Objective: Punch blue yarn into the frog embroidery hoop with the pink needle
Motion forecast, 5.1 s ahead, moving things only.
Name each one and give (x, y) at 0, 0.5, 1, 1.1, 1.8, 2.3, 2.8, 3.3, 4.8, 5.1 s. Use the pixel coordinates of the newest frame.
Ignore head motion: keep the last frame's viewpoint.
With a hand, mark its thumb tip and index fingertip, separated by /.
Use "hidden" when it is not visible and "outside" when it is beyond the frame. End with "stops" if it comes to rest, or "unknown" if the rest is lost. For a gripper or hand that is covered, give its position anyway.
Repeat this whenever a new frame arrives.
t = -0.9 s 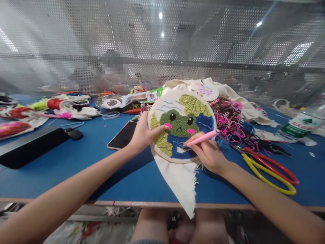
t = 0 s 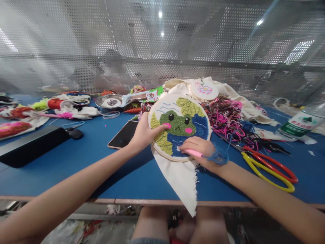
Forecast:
pink punch needle: (192, 152) (203, 137) (200, 143) (198, 145) (195, 144) (203, 133) (194, 145) (202, 133) (197, 142) (204, 133)
tangle of blue yarn: (218, 156) (222, 141) (220, 145) (220, 147) (214, 148) (220, 136) (213, 146) (220, 133) (215, 141) (220, 133)
right hand: (183, 151)/(180, 152) (192, 143)/(189, 144) (189, 149)/(187, 149) (188, 150)/(186, 149) (185, 147)/(184, 148) (192, 140)/(190, 141) (185, 148)/(184, 149) (193, 141)/(192, 141) (189, 147)/(187, 146) (193, 142)/(193, 142)

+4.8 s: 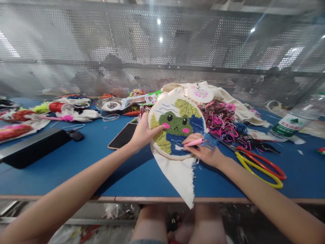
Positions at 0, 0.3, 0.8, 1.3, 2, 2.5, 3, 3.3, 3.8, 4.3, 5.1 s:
pink punch needle: (193, 143) (200, 134) (197, 138) (196, 140) (196, 143) (203, 134) (197, 138) (201, 133) (200, 141) (205, 131) (195, 137)
tangle of blue yarn: (210, 142) (214, 134) (211, 137) (210, 141) (211, 143) (217, 136) (212, 140) (217, 134) (216, 145) (220, 133) (211, 139)
right hand: (185, 147)/(184, 146) (189, 142)/(189, 142) (188, 145)/(188, 144) (188, 144)/(185, 145) (190, 147)/(187, 147) (194, 143)/(187, 143) (190, 143)/(188, 142) (191, 141)/(195, 144) (186, 147)/(189, 149) (193, 138)/(193, 140) (186, 142)/(190, 145)

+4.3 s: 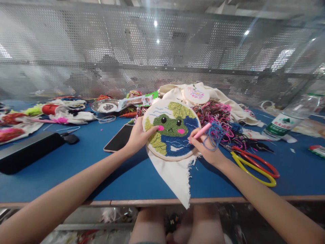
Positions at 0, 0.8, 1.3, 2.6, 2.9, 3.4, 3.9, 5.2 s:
frog embroidery hoop with white fabric: (172, 129) (171, 129) (172, 137) (172, 137) (172, 137) (172, 137) (168, 136) (164, 133)
pink punch needle: (201, 132) (192, 138) (195, 140) (183, 137) (182, 137) (184, 134) (191, 137) (202, 134)
tangle of blue yarn: (214, 134) (205, 139) (203, 141) (251, 133) (238, 130) stops
left hand: (158, 127)/(150, 120) (159, 126)/(155, 124) (205, 133)/(205, 133) (184, 124)/(186, 131) (185, 123)/(186, 130) (172, 122)/(166, 116) (148, 115)/(154, 126) (151, 130)/(145, 121)
right hand: (189, 139)/(190, 141) (182, 143)/(186, 146) (182, 144)/(186, 145) (260, 122)/(270, 126) (233, 131)/(236, 125) (180, 135)/(183, 140) (188, 140)/(188, 143) (192, 137)/(190, 143)

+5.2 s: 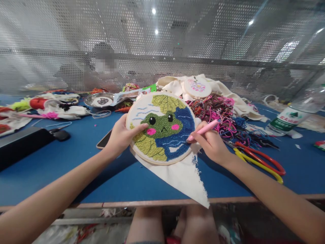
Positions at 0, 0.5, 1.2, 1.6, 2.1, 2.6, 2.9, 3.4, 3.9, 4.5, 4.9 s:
pink punch needle: (204, 129) (202, 129) (202, 130) (198, 136) (202, 130) (203, 129) (193, 142) (202, 128) (194, 133) (200, 128) (193, 133)
right hand: (192, 133)/(190, 139) (188, 137)/(190, 138) (190, 137)/(189, 140) (185, 143)/(186, 144) (188, 137)/(189, 138) (188, 137)/(189, 138) (180, 144)/(182, 144) (188, 136)/(188, 137) (181, 141)/(183, 142) (187, 136)/(187, 138) (181, 141)/(183, 142)

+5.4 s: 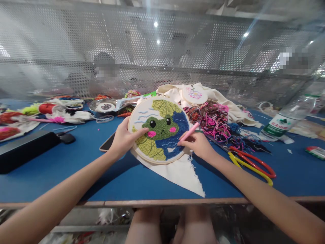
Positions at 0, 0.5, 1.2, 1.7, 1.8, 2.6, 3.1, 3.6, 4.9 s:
pink punch needle: (189, 133) (184, 138) (188, 144) (191, 136) (191, 136) (187, 144) (193, 135) (188, 136) (193, 135)
right hand: (178, 143)/(180, 143) (174, 144)/(176, 146) (178, 146)/(178, 147) (184, 140)/(184, 140) (184, 140)/(184, 140) (177, 145)/(177, 146) (184, 139)/(183, 140) (179, 141)/(180, 142) (183, 140)/(182, 142)

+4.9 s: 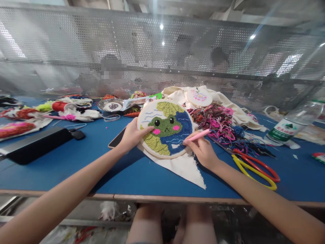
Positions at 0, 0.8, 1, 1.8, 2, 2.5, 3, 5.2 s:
frog embroidery hoop with white fabric: (166, 129) (165, 122) (165, 122) (161, 124) (161, 124) (162, 122) (161, 123) (162, 121)
pink punch needle: (198, 136) (191, 144) (188, 141) (192, 131) (192, 131) (185, 130) (189, 132) (181, 137)
left hand: (154, 127)/(147, 120) (156, 126)/(148, 114) (155, 126)/(149, 113) (151, 126)/(145, 116) (152, 126)/(145, 116) (154, 126)/(147, 113) (152, 125)/(144, 116) (153, 125)/(146, 113)
right hand: (188, 141)/(187, 142) (179, 144)/(181, 144) (178, 142)/(180, 143) (181, 135)/(182, 138) (181, 135)/(182, 137) (176, 137)/(180, 139) (179, 136)/(180, 139) (173, 141)/(175, 142)

